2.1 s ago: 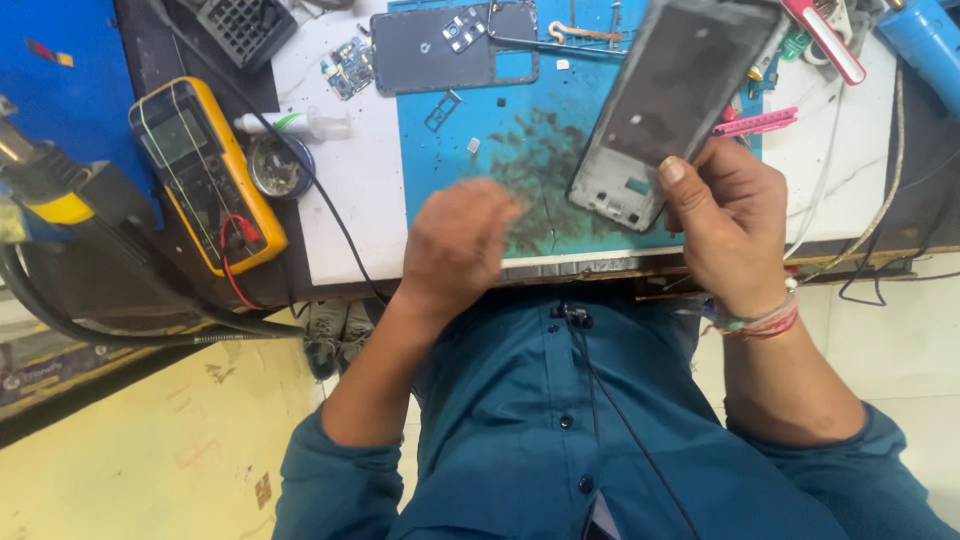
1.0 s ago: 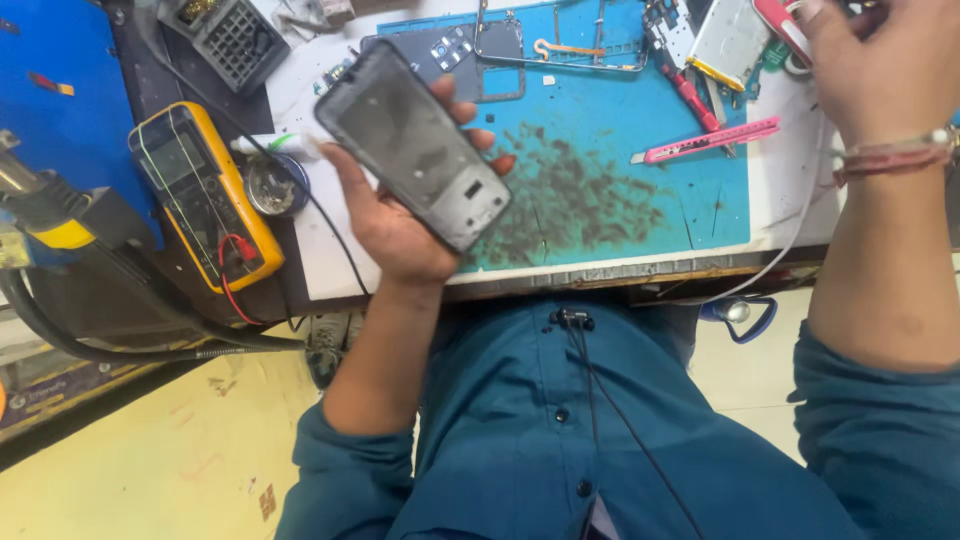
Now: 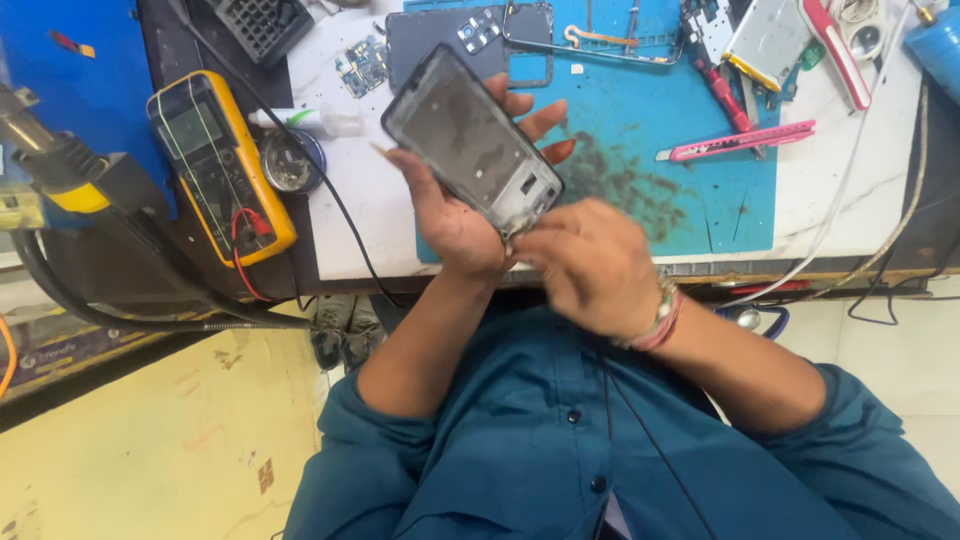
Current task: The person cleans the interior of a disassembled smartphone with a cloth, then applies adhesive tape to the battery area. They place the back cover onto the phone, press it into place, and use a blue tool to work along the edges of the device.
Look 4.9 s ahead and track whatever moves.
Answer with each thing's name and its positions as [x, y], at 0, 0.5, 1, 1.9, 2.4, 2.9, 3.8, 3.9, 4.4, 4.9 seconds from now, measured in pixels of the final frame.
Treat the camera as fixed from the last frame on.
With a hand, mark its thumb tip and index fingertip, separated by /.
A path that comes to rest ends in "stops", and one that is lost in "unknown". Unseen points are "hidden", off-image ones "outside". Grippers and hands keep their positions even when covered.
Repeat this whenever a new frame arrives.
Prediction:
grey phone chassis: [473, 143] [473, 166] [487, 155] [425, 154] [507, 196] [508, 190] [635, 56] [654, 10] [506, 194] [555, 256]
crumpled grey cloth: [518, 240] [536, 244] [559, 158] [594, 199] [656, 160] stops
white and orange Premium sleeve: hidden hidden hidden hidden hidden hidden outside outside [646, 98] [626, 93]
orange-backed replacement display: hidden hidden hidden hidden hidden hidden [830, 149] [851, 143] [705, 216] [637, 235]
small black tape piece: hidden hidden hidden hidden hidden hidden [900, 179] [924, 179] [754, 175] [629, 187]
small white sticker strip: hidden hidden hidden hidden hidden hidden [830, 149] [851, 146] [686, 226] [617, 254]
left hand: [384, 156]/[491, 87] [393, 168]/[497, 109] [431, 172]/[516, 105] [350, 205]/[440, 96] [467, 197]/[519, 125] [515, 182]/[538, 124] outside outside [524, 173]/[517, 125] [588, 282]/[607, 221]
right hand: [553, 230]/[541, 224] [542, 236]/[535, 231] [556, 173]/[548, 160] [621, 207]/[611, 186] unknown

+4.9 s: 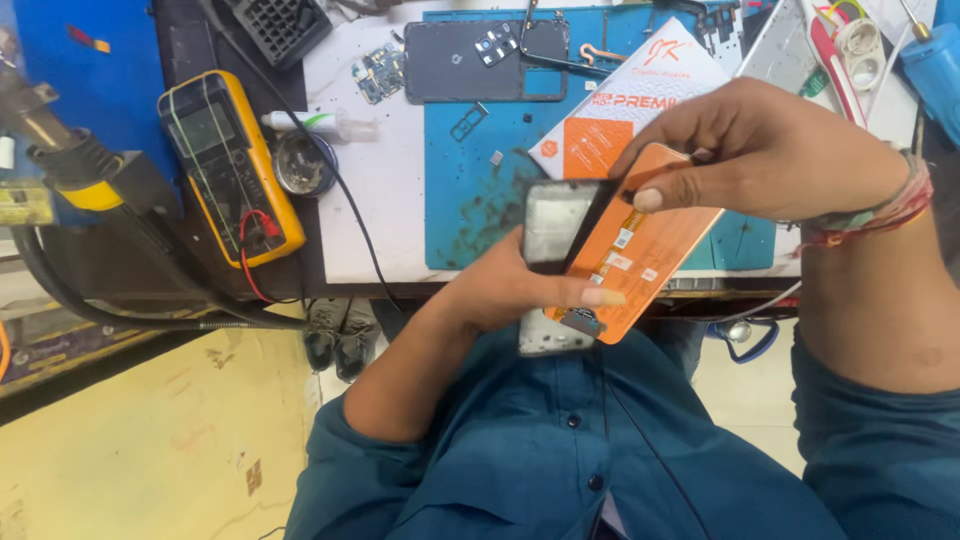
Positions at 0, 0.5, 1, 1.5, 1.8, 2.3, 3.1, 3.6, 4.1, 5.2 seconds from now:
grey phone chassis: [557, 262] [527, 233] [521, 236] [519, 238] [520, 239] [529, 248] [527, 232] [533, 243] [525, 237] [510, 207]
orange-backed replacement display: [638, 243] [580, 178] [570, 188] [563, 183] [566, 186] [582, 192] [574, 187] [590, 202] [791, 144] [669, 203]
small black tape piece: [630, 195] [560, 152] [551, 165] [547, 166] [550, 170] [567, 182] [562, 161] [569, 158] [822, 94] [666, 166]
small white sticker strip: [618, 261] [568, 210] [560, 216] [559, 215] [561, 219] [575, 231] [576, 257] hidden hidden hidden
left hand: [590, 289]/[607, 228] [579, 244]/[588, 207] [571, 242]/[579, 213] [571, 243]/[576, 207] [573, 243]/[578, 210] [584, 247]/[591, 224] [577, 237]/[578, 210] [589, 264]/[602, 215] [461, 221]/[556, 184] [466, 254]/[500, 144]
right hand: [645, 199]/[620, 184] [604, 219]/[616, 195] [571, 225]/[588, 202] [570, 221]/[586, 199] [569, 222]/[595, 206] [592, 218]/[609, 203] [614, 259]/[661, 254] [723, 169]/[710, 140] [854, 148]/[769, 125] [647, 276]/[677, 162]

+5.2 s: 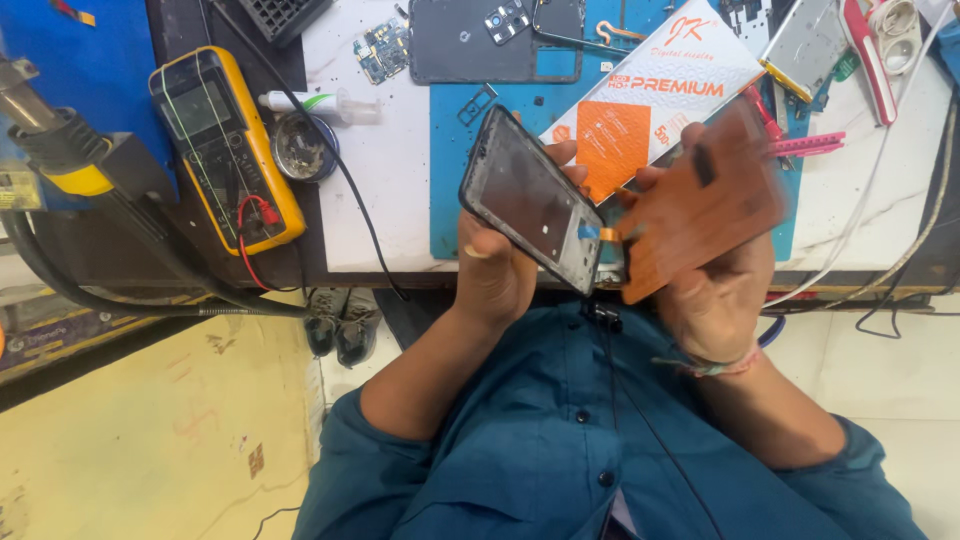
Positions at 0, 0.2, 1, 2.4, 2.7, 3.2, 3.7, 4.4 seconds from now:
grey phone chassis: [533, 199] [525, 200] [539, 197] [559, 191] [533, 184] [520, 203] [531, 202] [540, 205]
orange-backed replacement display: [702, 202] [712, 192] [641, 218] [595, 200] [559, 178] [526, 193] [537, 194] [550, 204]
small black tape piece: [702, 164] [718, 147] [651, 179] hidden hidden hidden hidden hidden
left hand: [487, 246]/[523, 133] [500, 265]/[502, 125] [547, 276]/[470, 128] [557, 274]/[499, 133] [532, 238]/[545, 136] [518, 175]/[542, 139] [456, 155]/[478, 130] [576, 240]/[529, 120]
right hand: [676, 278]/[711, 160] [711, 258]/[714, 149] [615, 284]/[663, 200] [559, 289]/[611, 226] [547, 284]/[566, 211] [545, 310]/[567, 202] [588, 269]/[573, 243] [585, 285]/[594, 238]

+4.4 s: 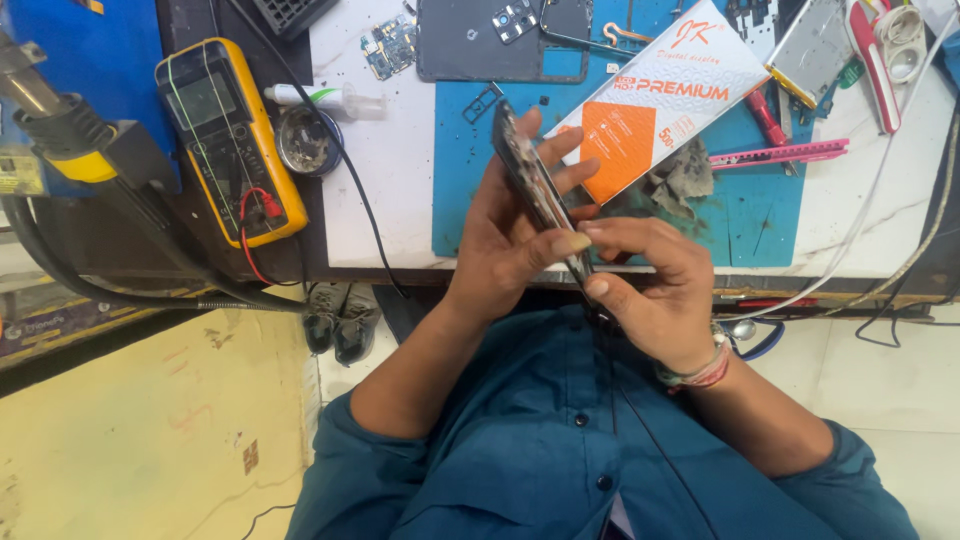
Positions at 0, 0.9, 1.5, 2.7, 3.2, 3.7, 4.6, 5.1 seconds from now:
grey phone chassis: [540, 202] [596, 178] [600, 152] stops
orange-backed replacement display: [549, 202] [532, 221] [524, 218] [530, 221] [536, 218] [545, 219] [536, 211] [529, 215]
small black tape piece: hidden [515, 188] [517, 202] [520, 205] [524, 202] [529, 205] [757, 215] [853, 220]
left hand: [575, 239]/[529, 118] [542, 229]/[551, 177] [546, 239]/[562, 197] [548, 242]/[569, 208] [548, 240]/[571, 199] [549, 247]/[577, 211] [545, 230]/[561, 164] [537, 237]/[552, 156]
right hand: [583, 285]/[593, 237] [636, 232]/[655, 204] [534, 216]/[534, 185] [531, 208]/[534, 189] [535, 212]/[549, 184] [542, 213]/[556, 185] [580, 270]/[601, 255] [869, 228]/[897, 218]

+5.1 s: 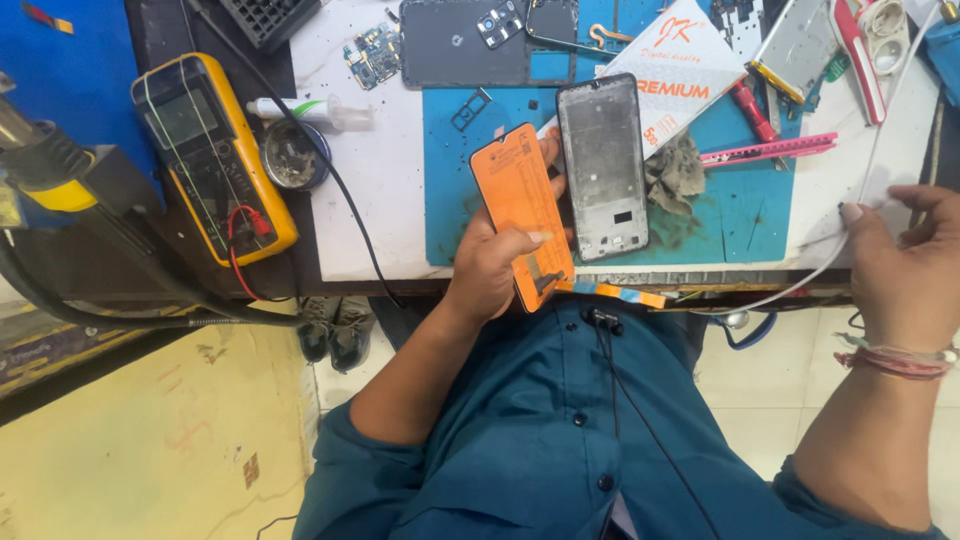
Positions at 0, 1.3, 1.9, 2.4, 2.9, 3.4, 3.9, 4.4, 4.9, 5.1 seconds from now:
grey phone chassis: [603, 166] [603, 166] [575, 164] [511, 184] [477, 169] [508, 174] [511, 194] [517, 198] [538, 181] [541, 185]
orange-backed replacement display: [522, 218] [696, 212] [802, 167] [773, 168] [699, 220] [664, 208] [525, 193] [519, 191] [539, 178] [544, 182]
left hand: [531, 239]/[543, 157] [576, 162]/[522, 99] [584, 147]/[567, 121] [387, 147]/[507, 95] [354, 155]/[453, 85] [409, 169]/[485, 103] [449, 189]/[514, 118] [461, 165]/[489, 113] [478, 153]/[484, 125] [481, 159]/[485, 129]
right hand: [862, 220]/[889, 209] [745, 240]/[655, 199] [865, 223]/[764, 167] [709, 262]/[745, 165] [644, 278]/[730, 191] [594, 267]/[661, 159] [531, 261]/[561, 192] [538, 252]/[573, 176] [608, 216]/[587, 204] [603, 230]/[590, 210]

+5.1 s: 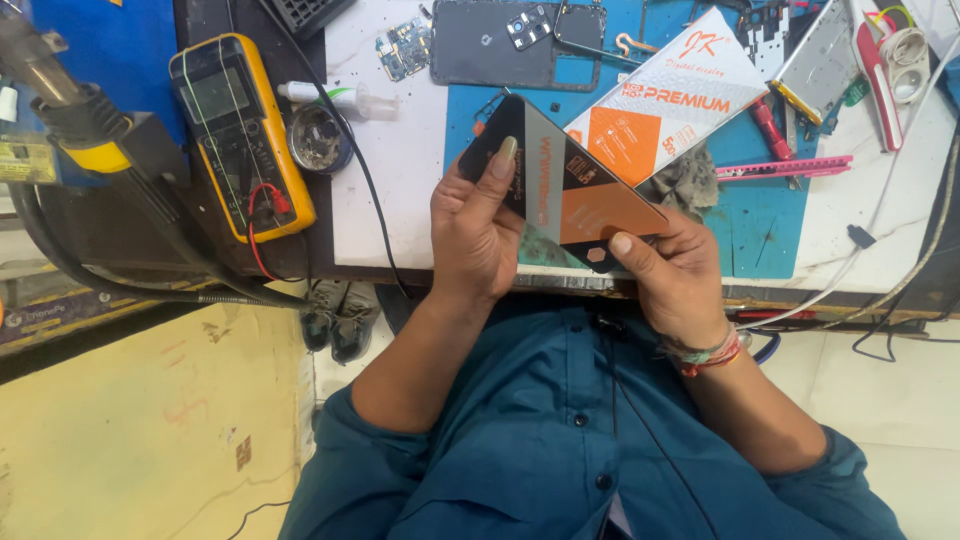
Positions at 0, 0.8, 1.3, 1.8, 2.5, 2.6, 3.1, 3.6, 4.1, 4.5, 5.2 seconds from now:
grey phone chassis: [561, 189] [559, 203] [583, 199] [601, 207] [599, 216] [601, 216] [602, 218] [607, 223] [595, 231] [556, 229] [499, 271]
orange-backed replacement display: [564, 186] [559, 203] [583, 199] [601, 207] [599, 215] [601, 216] [602, 218] [606, 223] [595, 231] [555, 229] [499, 271]
left hand: [504, 159]/[510, 130] [561, 202]/[585, 158] [566, 205]/[578, 166] [579, 213]/[598, 185] [576, 216]/[595, 188] [579, 218]/[597, 192] [585, 221]/[596, 193] [595, 236]/[602, 206] [583, 232]/[594, 207] [543, 210]/[547, 178] [459, 256]/[533, 211]
right hand: [620, 238]/[607, 217] [589, 255]/[585, 230] [588, 256]/[584, 229] [586, 247]/[585, 224] [610, 225]/[642, 169] [614, 215]/[642, 153] [605, 197]/[642, 137] [608, 200]/[642, 139] [614, 200]/[623, 166] [602, 271]/[588, 239] [580, 294]/[572, 278]

